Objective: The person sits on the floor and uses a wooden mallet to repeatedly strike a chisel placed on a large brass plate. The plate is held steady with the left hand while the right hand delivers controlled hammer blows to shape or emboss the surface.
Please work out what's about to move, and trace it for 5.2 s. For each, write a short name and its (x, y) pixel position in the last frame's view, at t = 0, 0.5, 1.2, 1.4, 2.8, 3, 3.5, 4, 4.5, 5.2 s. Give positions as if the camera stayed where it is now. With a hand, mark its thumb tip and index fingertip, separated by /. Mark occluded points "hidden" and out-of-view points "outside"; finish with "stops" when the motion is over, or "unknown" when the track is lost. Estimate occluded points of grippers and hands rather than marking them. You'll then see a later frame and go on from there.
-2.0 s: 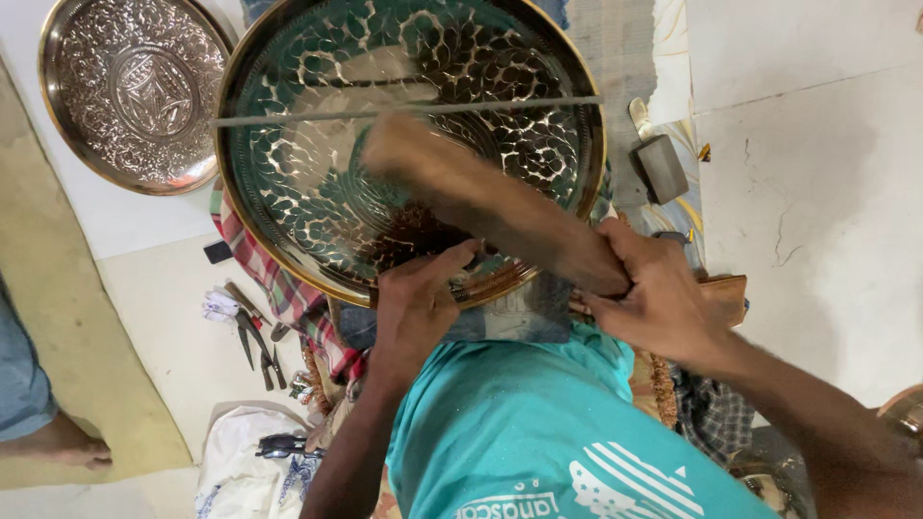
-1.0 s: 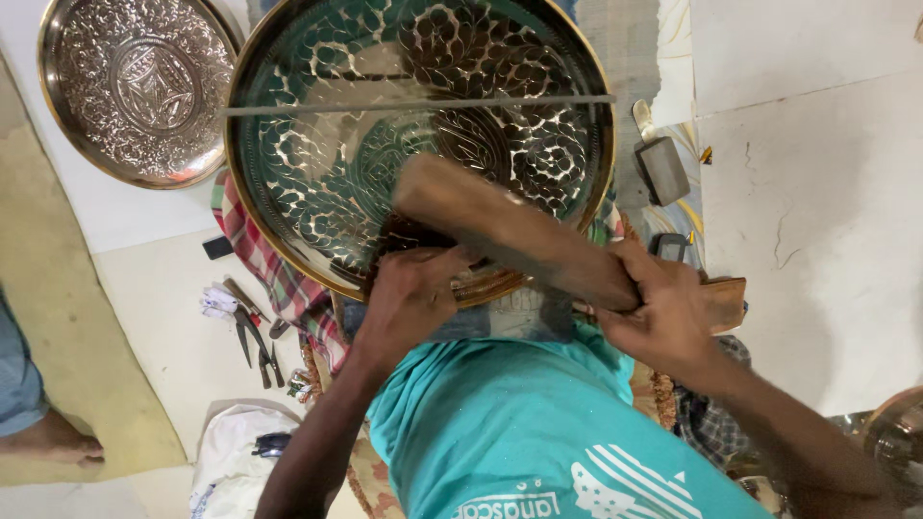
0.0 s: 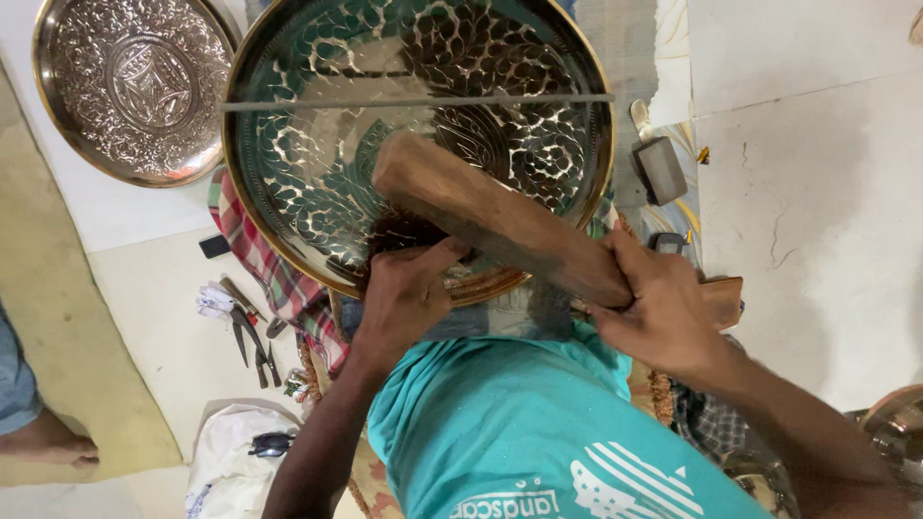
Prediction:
wooden mallet stick: (505, 221) (463, 222) (527, 192) (548, 151) (502, 204) (506, 210) (574, 216) (549, 233) (651, 244) (622, 260)
small metal chisel: (469, 255) (470, 250) (472, 243) (470, 241) (480, 246) (482, 246) (492, 246) (495, 250) stops
left hand: (434, 270)/(463, 245) (428, 266)/(459, 242) (445, 265)/(473, 224) (444, 272)/(469, 226) (443, 265)/(484, 224) (440, 266)/(487, 223) (446, 265)/(490, 228) (443, 264)/(492, 230) (445, 268)/(490, 240) (436, 264)/(489, 238)
right hand: (604, 312)/(605, 246) (581, 289)/(580, 229) (558, 301)/(583, 259) (566, 283)/(591, 243) (581, 289)/(592, 240) (582, 293)/(595, 247) (583, 293)/(605, 251) (578, 305)/(595, 269) (573, 306)/(589, 287) (576, 307)/(592, 292)

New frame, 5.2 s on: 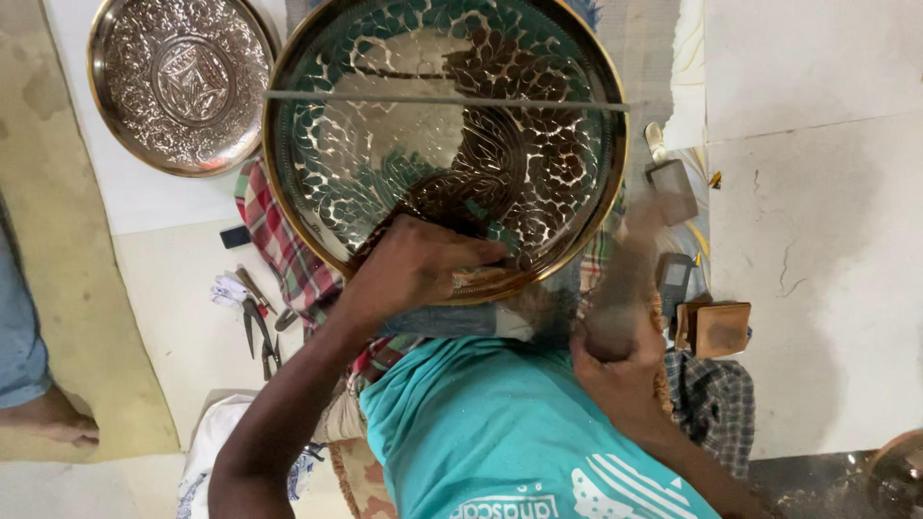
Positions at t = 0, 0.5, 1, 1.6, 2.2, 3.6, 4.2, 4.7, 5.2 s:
wooden mallet stick: (630, 277) (553, 217) (664, 189) (499, 229) (515, 235) (577, 225) (636, 231) (612, 229) (640, 210)
small metal chisel: (505, 262) (483, 249) (478, 249) hidden hidden (518, 242) (534, 243) (539, 245) (538, 234)
left hand: (447, 267)/(501, 245) (434, 263)/(481, 231) (429, 262)/(475, 236) (433, 267)/(470, 247) (431, 266)/(480, 234) (471, 258)/(538, 217) (488, 250)/(545, 223) (480, 248)/(550, 230) (482, 237)/(548, 209)
right hand: (582, 321)/(599, 307) (558, 321)/(581, 289) (581, 297)/(602, 267) (577, 314)/(593, 272) (581, 318)/(603, 269) (615, 297)/(644, 267) (613, 302)/(641, 281) (623, 313)/(639, 291) (586, 319)/(610, 296)

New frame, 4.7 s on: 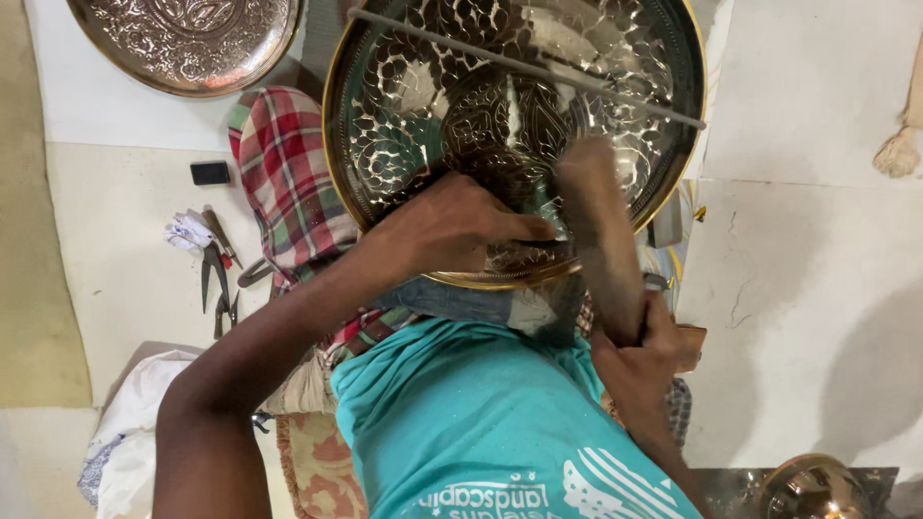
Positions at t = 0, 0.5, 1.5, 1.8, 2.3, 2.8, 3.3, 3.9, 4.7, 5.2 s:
wooden mallet stick: (603, 241) (636, 228) (724, 227) (605, 219) (625, 215) (673, 215) (665, 225) (665, 242) (681, 179) (561, 203)
small metal chisel: (545, 244) (546, 233) (552, 240) (551, 232) (543, 244) (547, 244) (555, 245) (541, 210) (550, 240) (553, 241)
left hand: (484, 236)/(561, 231) (487, 226)/(562, 210) (494, 239)/(558, 221) (495, 239)/(559, 218) (495, 251)/(551, 230) (525, 259)/(555, 227) (530, 264)/(560, 229) (499, 213)/(549, 188) (535, 268)/(547, 227) (516, 261)/(552, 225)
right hand: (599, 322)/(618, 304) (567, 322)/(593, 304) (610, 303)/(635, 284) (601, 314)/(625, 288) (576, 318)/(601, 295) (611, 304)/(634, 284) (605, 318)/(630, 294) (589, 332)/(615, 312) (611, 293)/(639, 273) (626, 308)/(645, 277)

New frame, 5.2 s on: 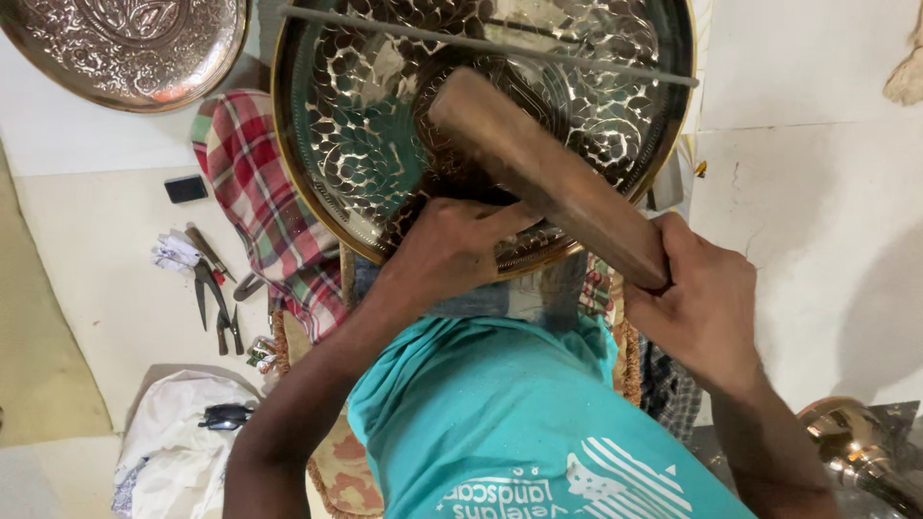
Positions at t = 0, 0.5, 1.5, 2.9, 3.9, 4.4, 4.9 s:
wooden mallet stick: (552, 177) (608, 146) (560, 191) (643, 148) (596, 169) (575, 170) (561, 181)
left hand: (511, 244)/(544, 203) (526, 252)/(535, 209) (533, 251)/(541, 203) (529, 245)/(543, 200) (518, 239)/(545, 194) (512, 236)/(541, 193) (507, 233)/(543, 200)
right hand: (630, 280)/(647, 246) (643, 268)/(663, 226) (641, 281)/(651, 247) (646, 282)/(657, 251) (642, 267)/(650, 233) (643, 269)/(657, 238) (631, 267)/(643, 232)

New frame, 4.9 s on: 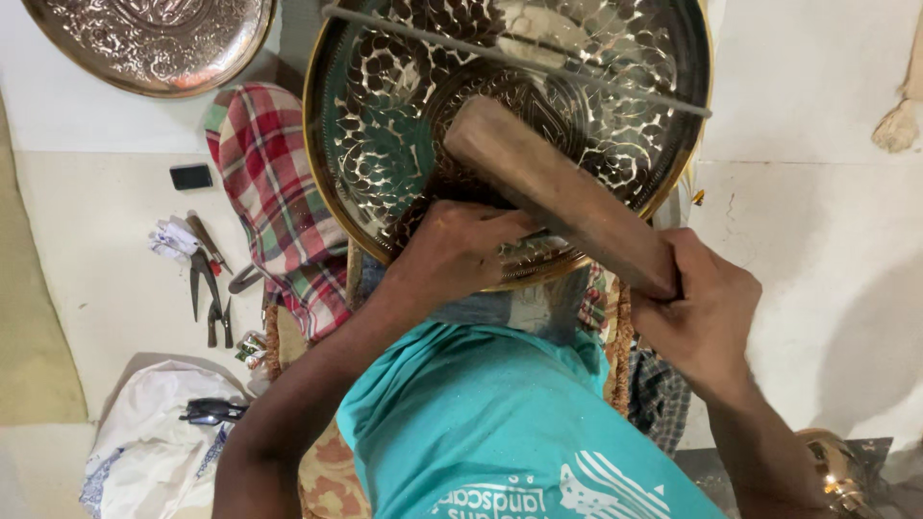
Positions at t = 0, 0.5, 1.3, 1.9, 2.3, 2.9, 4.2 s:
wooden mallet stick: (565, 198) (565, 202) (772, 293) (561, 174) (540, 176) (562, 144) (528, 205)
small metal chisel: hidden hidden (491, 182) (521, 235) (509, 234) (512, 239) (515, 251)
left hand: (510, 245)/(548, 215) (522, 245)/(546, 221) (498, 210)/(508, 178) (481, 255)/(515, 222) (476, 251)/(508, 224) (474, 255)/(509, 225) (473, 261)/(516, 232)
right hand: (629, 286)/(642, 253) (626, 285)/(641, 257) (587, 298)/(604, 301) (605, 288)/(629, 248) (628, 277)/(641, 247) (630, 290)/(642, 251) (625, 305)/(630, 264)

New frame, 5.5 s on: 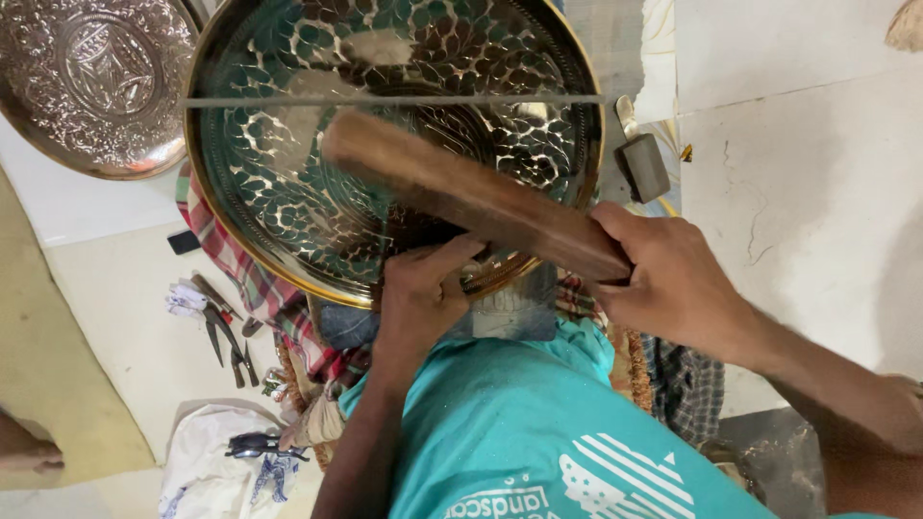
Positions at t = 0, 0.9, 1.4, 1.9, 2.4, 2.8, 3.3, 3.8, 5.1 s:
wooden mallet stick: (479, 196) (479, 195) (484, 199) (545, 129) (485, 186) (499, 143) (473, 205) (476, 213) (488, 206)
right hand: (601, 283)/(601, 239) (601, 284)/(608, 236) (601, 290)/(604, 238) (597, 273)/(609, 225) (595, 286)/(601, 240) (595, 262)/(609, 225) (600, 285)/(609, 228) (612, 286)/(611, 235) (604, 299)/(606, 239)

